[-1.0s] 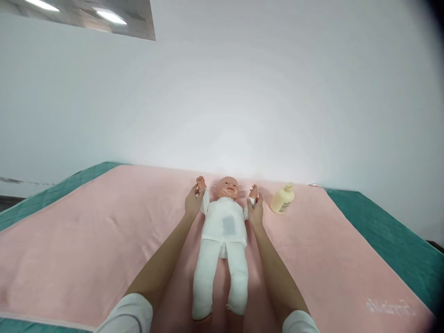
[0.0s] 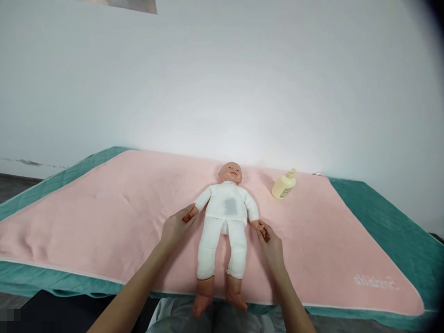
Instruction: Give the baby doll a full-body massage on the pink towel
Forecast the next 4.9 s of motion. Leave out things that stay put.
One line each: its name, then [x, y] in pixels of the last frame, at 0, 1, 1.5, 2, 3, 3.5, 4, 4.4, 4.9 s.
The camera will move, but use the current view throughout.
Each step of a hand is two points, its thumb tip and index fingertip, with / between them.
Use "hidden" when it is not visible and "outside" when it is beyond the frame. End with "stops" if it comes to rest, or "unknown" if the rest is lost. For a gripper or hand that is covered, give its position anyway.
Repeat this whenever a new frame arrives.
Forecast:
left hand: [195, 216]/[195, 206] [185, 212]/[180, 200] [195, 177]/[186, 169] [214, 180]/[213, 168] [217, 176]/[216, 179] [209, 170]/[204, 165] [203, 184]/[200, 178] [192, 213]/[193, 205] [194, 221]/[194, 211]
right hand: [260, 231]/[260, 221] [265, 225]/[268, 217] [256, 195]/[266, 183] unknown

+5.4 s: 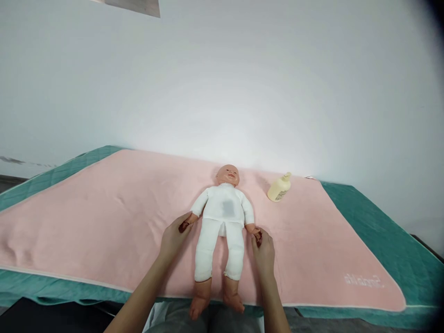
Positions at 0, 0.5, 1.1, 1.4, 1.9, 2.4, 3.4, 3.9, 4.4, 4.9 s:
left hand: [191, 224]/[191, 213] [191, 223]/[191, 213] [191, 224]/[190, 214] [191, 225]/[190, 211] [174, 196]/[167, 190] [169, 185]/[169, 186] [176, 186]/[177, 185] stops
right hand: [254, 234]/[255, 230] [254, 234]/[255, 230] [254, 234]/[255, 230] [253, 234]/[261, 225] [274, 209]/[279, 205] [274, 204]/[274, 204] stops

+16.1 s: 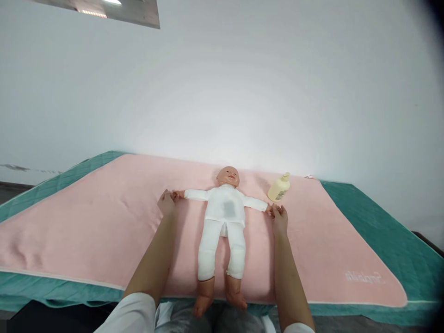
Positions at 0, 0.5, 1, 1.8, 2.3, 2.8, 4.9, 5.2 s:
left hand: [171, 192]/[171, 190] [173, 202]/[176, 203] [193, 274]/[202, 251] [199, 282]/[212, 261] [205, 283]/[204, 261] [207, 211]/[209, 201] [193, 259]/[199, 250] [187, 289]/[194, 275]
right hand: [274, 205]/[279, 205] [276, 212]/[283, 211] [271, 221]/[268, 216] [264, 204]/[262, 205] [266, 203]/[260, 202] unknown

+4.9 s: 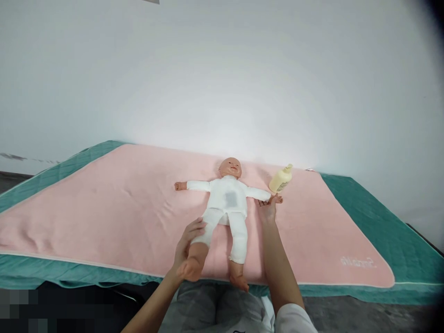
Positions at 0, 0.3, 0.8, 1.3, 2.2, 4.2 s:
left hand: [199, 244]/[204, 236] [194, 271]/[200, 258] [193, 279]/[198, 261] [192, 207]/[187, 201] [229, 193]/[229, 183] [203, 249]/[213, 243]
right hand: [277, 195]/[268, 193] [275, 195]/[268, 194] [274, 195]/[267, 194] [266, 193]/[274, 186] [238, 207]/[238, 197] unknown

